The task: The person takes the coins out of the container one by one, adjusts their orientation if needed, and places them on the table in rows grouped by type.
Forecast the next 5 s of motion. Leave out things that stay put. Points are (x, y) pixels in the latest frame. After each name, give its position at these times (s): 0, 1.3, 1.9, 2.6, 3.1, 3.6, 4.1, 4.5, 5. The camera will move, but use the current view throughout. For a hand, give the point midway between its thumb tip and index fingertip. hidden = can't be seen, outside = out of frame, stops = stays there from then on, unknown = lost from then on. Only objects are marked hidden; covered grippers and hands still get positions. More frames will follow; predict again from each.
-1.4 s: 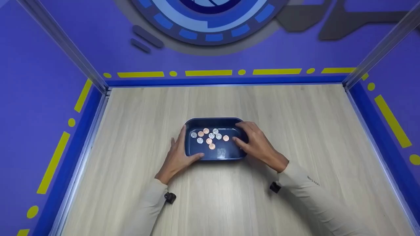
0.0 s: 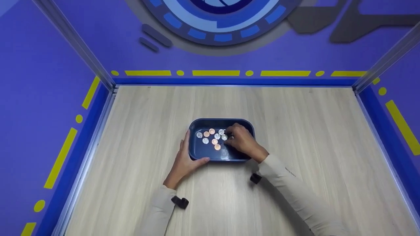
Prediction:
silver coin: (224, 137) hidden (233, 134) (254, 135) (261, 138) (263, 141) stops
right hand: (227, 141) (225, 141) (235, 136) (257, 136) (264, 141) (267, 143) (267, 142) (267, 142) (263, 137)

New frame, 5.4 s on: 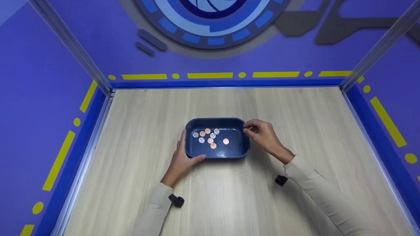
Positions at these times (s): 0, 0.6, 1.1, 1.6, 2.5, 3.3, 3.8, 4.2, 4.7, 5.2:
copper coin: (226, 141) (226, 141) (225, 141) (226, 141) (219, 146) (230, 134) (241, 131) (248, 135) (258, 141) (258, 144)
right hand: (246, 131) (233, 137) (227, 142) (230, 143) (221, 147) (230, 136) (245, 134) (251, 137) (261, 143) (261, 146)

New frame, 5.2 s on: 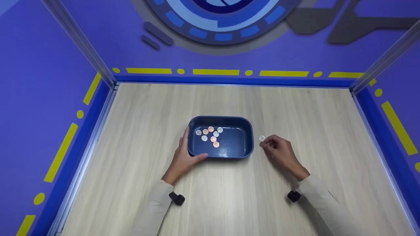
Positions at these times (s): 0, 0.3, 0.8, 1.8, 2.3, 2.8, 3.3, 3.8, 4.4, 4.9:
right hand: (265, 147) (266, 147) (265, 147) (266, 147) (266, 146) (265, 141) (252, 133) (240, 132) (226, 140) (220, 144)

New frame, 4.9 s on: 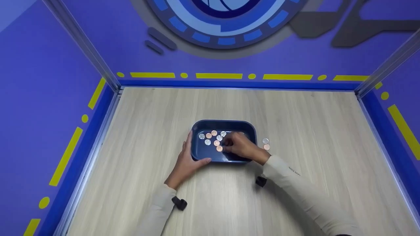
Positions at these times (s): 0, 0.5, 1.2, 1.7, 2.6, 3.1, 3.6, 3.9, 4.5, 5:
copper coin: (219, 149) (219, 149) (221, 148) (228, 141) (250, 136) (256, 138) (267, 142) (271, 146) stops
right hand: (224, 149) (223, 151) (225, 150) (232, 144) (253, 139) (259, 140) (270, 145) (274, 148) stops

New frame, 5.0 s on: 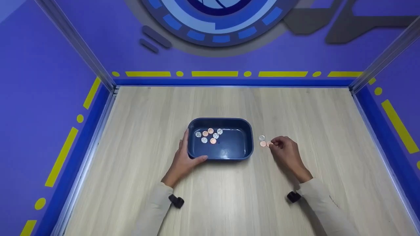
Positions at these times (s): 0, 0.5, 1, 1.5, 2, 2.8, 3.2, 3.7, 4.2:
silver coin: (219, 131) (219, 131) (219, 131) (219, 131) (219, 131) (219, 131) (220, 132) (223, 138) (224, 139)
right hand: (273, 147) (269, 141) (259, 138) (250, 134) (238, 131) (226, 134) (222, 136) (226, 140) (226, 141)

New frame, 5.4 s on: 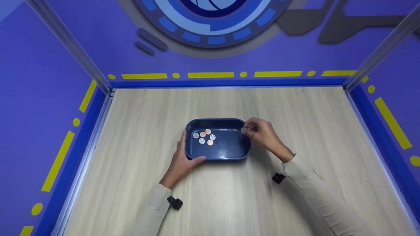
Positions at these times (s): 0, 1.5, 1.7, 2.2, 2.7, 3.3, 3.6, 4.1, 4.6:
silver coin: (244, 130) (266, 137) (266, 138) (266, 138) (265, 138) (265, 138) (265, 138) hidden hidden
right hand: (246, 132) (270, 138) (269, 139) (269, 140) (269, 140) (268, 138) (265, 135) (253, 133) (238, 134)

